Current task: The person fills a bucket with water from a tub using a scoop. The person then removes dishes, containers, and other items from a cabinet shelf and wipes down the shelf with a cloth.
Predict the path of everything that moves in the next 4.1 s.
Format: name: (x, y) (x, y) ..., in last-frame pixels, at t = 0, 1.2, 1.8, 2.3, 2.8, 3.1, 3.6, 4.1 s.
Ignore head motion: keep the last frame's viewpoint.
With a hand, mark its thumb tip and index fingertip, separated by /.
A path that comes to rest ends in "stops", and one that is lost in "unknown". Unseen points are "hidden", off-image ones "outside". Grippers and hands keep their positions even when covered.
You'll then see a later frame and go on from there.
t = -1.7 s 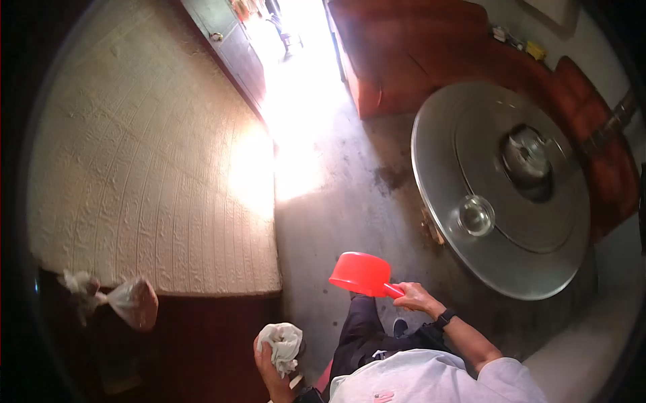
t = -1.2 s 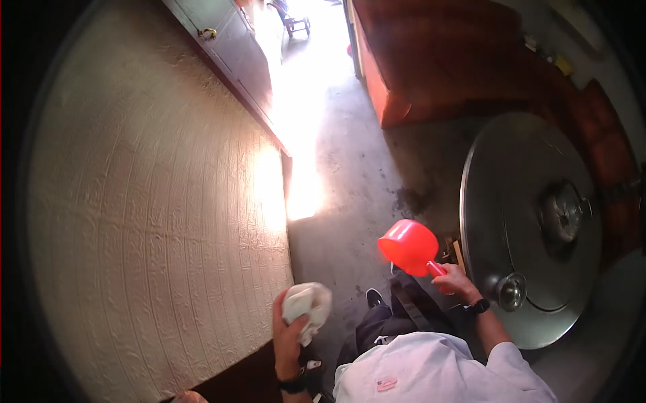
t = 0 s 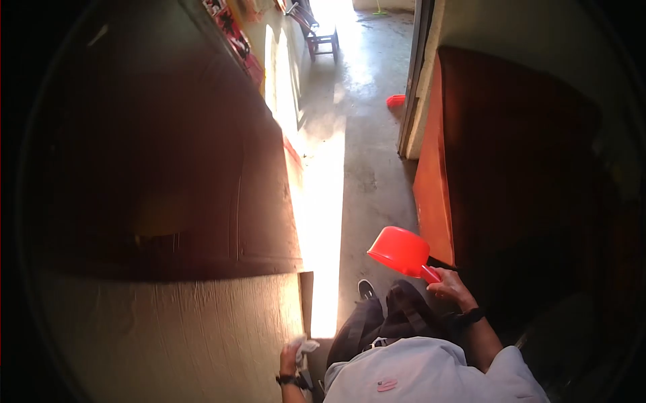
red plastic water scoop: (400, 252) (348, 57) hidden hidden (414, 12) (427, 12) (438, 7) (448, 7)
white cleaning cloth: (304, 351) hidden hidden hidden hidden outside (376, 0) (383, 3)
left hand: (297, 341)/(299, 341) (294, 112)/(298, 118) unknown
right hand: (429, 285)/(428, 271) (366, 64)/(366, 60) unknown

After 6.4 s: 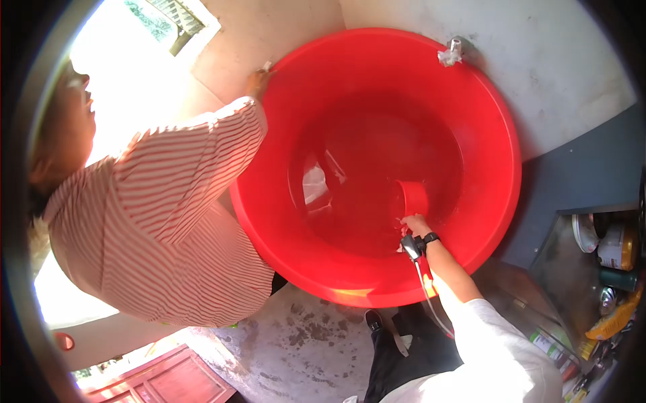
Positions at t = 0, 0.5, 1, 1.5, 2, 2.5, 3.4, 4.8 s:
red plastic water scoop: (411, 200) (400, 190) (518, 348) (485, 384) (474, 383) (481, 381) (514, 344) (390, 175)
white cleaning cloth: hidden (325, 384) (330, 380) (335, 375) (338, 376) (347, 381) (384, 361) (372, 309)
left hand: outside/(356, 402) (325, 386)/(326, 378) (298, 353)/(302, 344) (332, 377)/(340, 371) (344, 374)/(342, 362) (357, 377)/(356, 362) (389, 359)/(386, 350) (362, 292)/(364, 292)
right hand: (404, 219)/(407, 217) (427, 239)/(427, 242) (478, 390)/(473, 384) outside (462, 389)/(460, 389) (465, 383)/(472, 383) (506, 392)/(502, 382) (399, 204)/(402, 207)

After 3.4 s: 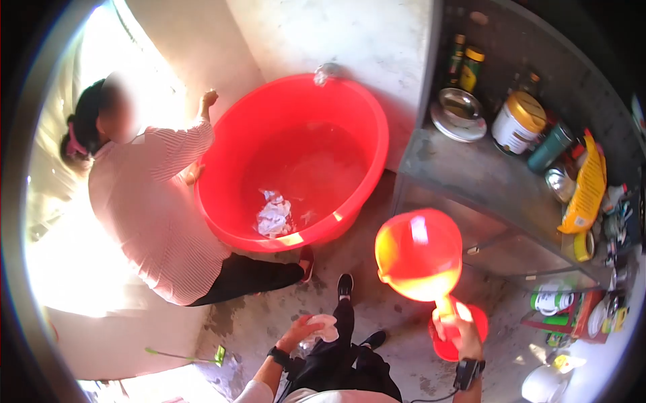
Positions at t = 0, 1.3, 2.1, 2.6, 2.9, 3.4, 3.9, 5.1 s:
red plastic water scoop: (419, 255) (297, 177) (359, 197) (470, 351) (471, 365) (488, 371) (494, 344) (303, 203)
white cleaning cloth: (321, 328) (289, 271) (302, 287) (315, 314) (311, 323) (315, 321) (293, 287) (285, 273)
left hand: (322, 323)/(322, 318) (281, 260)/(285, 262) (294, 281)/(301, 274) (314, 300)/(318, 302) (313, 307)/(315, 310) (316, 304)/(317, 313) (290, 299)/(286, 285) (276, 260)/(284, 264)
right hand: (447, 317)/(440, 309) (306, 194)/(309, 196) (395, 287)/(388, 284) (450, 391)/(447, 390) (455, 381)/(454, 381) (467, 379)/(472, 379) (474, 371)/(480, 365) (306, 217)/(311, 213)

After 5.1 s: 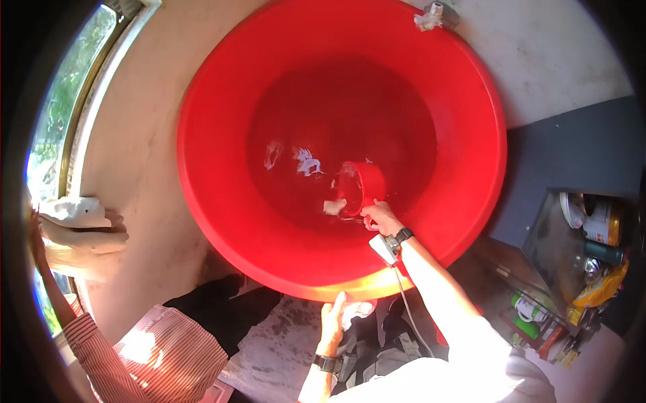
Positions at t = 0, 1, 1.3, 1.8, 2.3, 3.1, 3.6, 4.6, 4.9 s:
red plastic water scoop: (361, 188) (504, 321) (493, 356) (485, 376) (490, 375) (494, 384) outside outside outside
white cleaning cloth: (355, 311) (349, 318) (355, 331) hidden hidden (401, 313) (428, 357) (465, 402) outside
left hand: (342, 292)/(348, 294) (348, 318)/(349, 297) (372, 320)/(367, 317) (439, 326)/(429, 322) (447, 316)/(437, 312) (414, 306)/(410, 303) (442, 351)/(437, 353) (472, 402)/(469, 398) outside
right hand: (366, 213)/(369, 203) (492, 376)/(484, 374) (470, 383)/(468, 380) (468, 367)/(466, 366) (464, 366)/(469, 368) (475, 386)/(473, 384) outside outside outside

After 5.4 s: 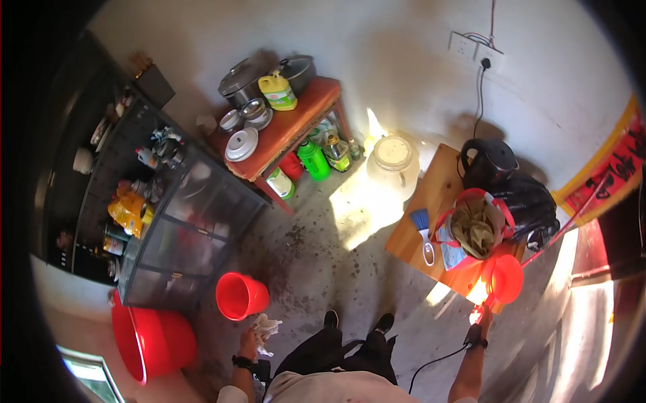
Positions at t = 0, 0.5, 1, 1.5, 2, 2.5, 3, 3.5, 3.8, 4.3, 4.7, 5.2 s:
red plastic water scoop: (503, 279) (503, 283) (477, 267) hidden hidden hidden hidden hidden hidden hidden hidden hidden
white cleaning cloth: (265, 331) (266, 311) (220, 166) (281, 138) (281, 89) (279, 87) (278, 87) (245, 126) (199, 210) (139, 268) (92, 246) (64, 227)
left hand: (255, 322)/(263, 320) (253, 302)/(260, 300) (208, 167)/(222, 160) (275, 140)/(277, 137) (277, 87)/(277, 92) (270, 89)/(276, 89) (268, 89)/(276, 87) (235, 131)/(240, 128) (192, 219)/(196, 213) (135, 278)/(135, 271) (87, 250)/(88, 247) (60, 228)/(60, 225)
right hand: (487, 299)/(482, 301) (489, 319)/(483, 319) (408, 255)/(409, 267) (305, 89)/(308, 88) (264, 71)/(267, 74) (268, 76)/(273, 79) (271, 77)/(274, 79) (279, 64)/(282, 69) (227, 94)/(230, 104) (172, 156)/(180, 166) (165, 156)/(171, 164) (147, 164)/(152, 172)

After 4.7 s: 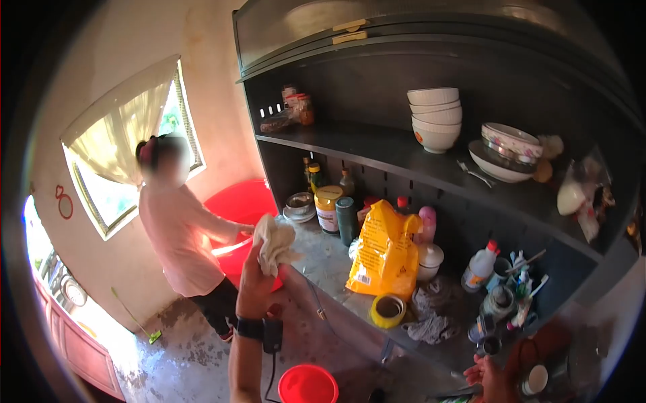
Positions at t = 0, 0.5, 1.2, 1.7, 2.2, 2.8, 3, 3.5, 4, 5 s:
white cleaning cloth: (275, 245) (293, 122) (321, 131) (334, 128) (351, 129) (355, 136) (354, 133) (291, 118) (344, 138) (371, 142)
left hand: (259, 240)/(270, 229) (283, 113)/(291, 107) (327, 130)/(335, 122) (339, 128)/(345, 122) (354, 128)/(362, 124) (353, 135)/(363, 130) (355, 135)/(366, 130) (295, 110)/(297, 102) (350, 135)/(354, 128) (357, 145)/(373, 139)
right hand: (487, 355)/(473, 363) (473, 327)/(460, 337) (393, 274)/(385, 280) (398, 265)/(389, 270) (406, 270)/(399, 272) (409, 261)/(405, 264) (407, 263)/(401, 268) (407, 260)/(400, 266) (405, 261)/(399, 267) (415, 264)/(410, 266)

